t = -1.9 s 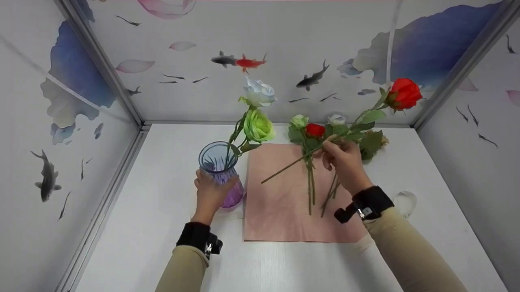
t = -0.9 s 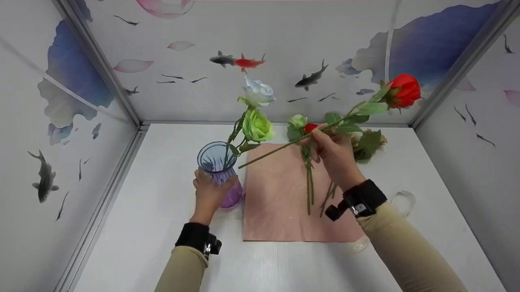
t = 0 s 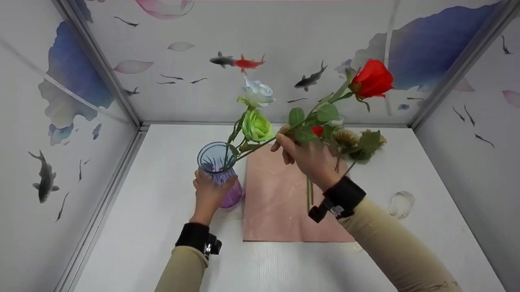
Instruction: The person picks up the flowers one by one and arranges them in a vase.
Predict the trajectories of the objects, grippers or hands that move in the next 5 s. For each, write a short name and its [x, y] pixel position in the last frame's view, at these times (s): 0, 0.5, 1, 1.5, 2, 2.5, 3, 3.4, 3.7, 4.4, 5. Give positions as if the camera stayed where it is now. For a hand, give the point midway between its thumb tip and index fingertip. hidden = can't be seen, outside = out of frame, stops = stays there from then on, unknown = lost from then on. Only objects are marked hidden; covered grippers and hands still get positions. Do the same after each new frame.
large red rose: [314, 114] [298, 124] [290, 125] [283, 121] [274, 118] [268, 128] [260, 122] [254, 119] [250, 119] [249, 122] [243, 141]
right hand: [280, 140] [264, 149] [257, 151] [254, 147] [251, 150] [243, 154] [242, 151] [239, 148] [237, 147] [246, 157] [263, 169]

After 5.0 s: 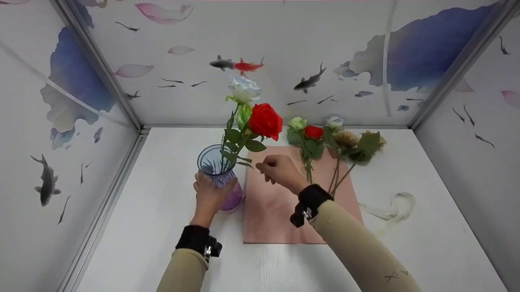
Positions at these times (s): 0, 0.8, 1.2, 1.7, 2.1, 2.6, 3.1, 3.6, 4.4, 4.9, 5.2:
right hand: [263, 171] [304, 172] [317, 176] [331, 180] [339, 182] [340, 184] [338, 186] [341, 192] [348, 188] [346, 194] [349, 198]

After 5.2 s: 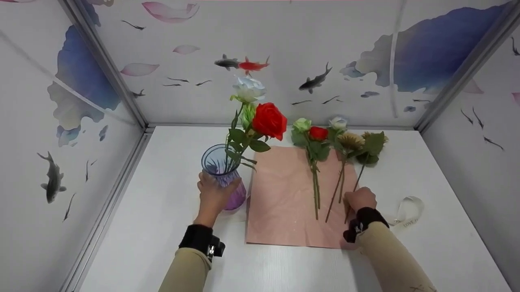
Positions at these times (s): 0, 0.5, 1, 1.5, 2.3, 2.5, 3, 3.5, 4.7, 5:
pale yellow sunflower: [364, 165] [369, 161] [361, 149] [325, 159] [315, 187] [314, 188] [314, 187] [314, 187] [312, 184] [317, 181]
right hand: [354, 200] [358, 195] [354, 190] [346, 195] [349, 216] [349, 216] [341, 203] [327, 190] [324, 189] [329, 187]

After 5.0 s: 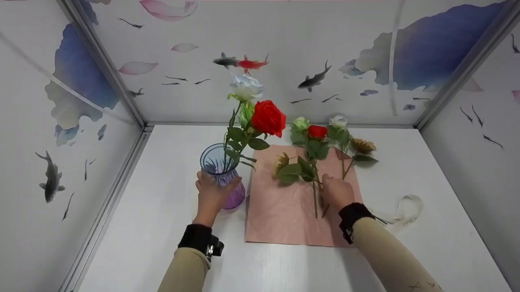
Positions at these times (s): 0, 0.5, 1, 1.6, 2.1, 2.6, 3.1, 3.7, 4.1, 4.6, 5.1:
pale yellow sunflower: [316, 180] [328, 162] [340, 149] [349, 144] [351, 136] [341, 133] [333, 132] [322, 133] [315, 134] [309, 128] [286, 126]
right hand: [328, 185] [340, 175] [343, 162] [342, 153] [342, 142] [335, 137] [323, 137] [306, 141] [299, 140] [291, 136] [274, 136]

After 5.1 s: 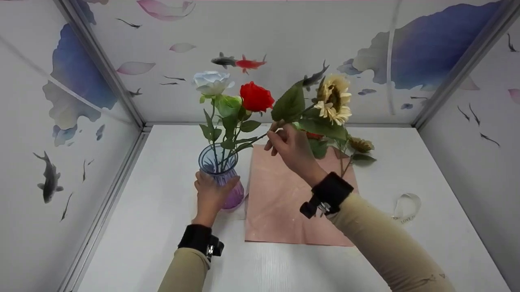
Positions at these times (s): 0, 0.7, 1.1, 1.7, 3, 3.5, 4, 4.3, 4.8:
pale yellow sunflower: [284, 125] [269, 129] [264, 136] [258, 143] [254, 141] [251, 136] [246, 138] [242, 147] [242, 147]
right hand: [273, 135] [258, 145] [251, 151] [244, 160] [255, 141] [251, 144] [252, 147] [272, 154] [298, 163]

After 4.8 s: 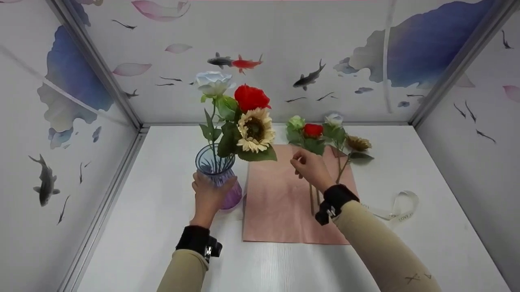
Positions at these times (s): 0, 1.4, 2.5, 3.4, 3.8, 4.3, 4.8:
right hand: [295, 163] [339, 181] [343, 191] [344, 193] [343, 174] [346, 176] [347, 177]

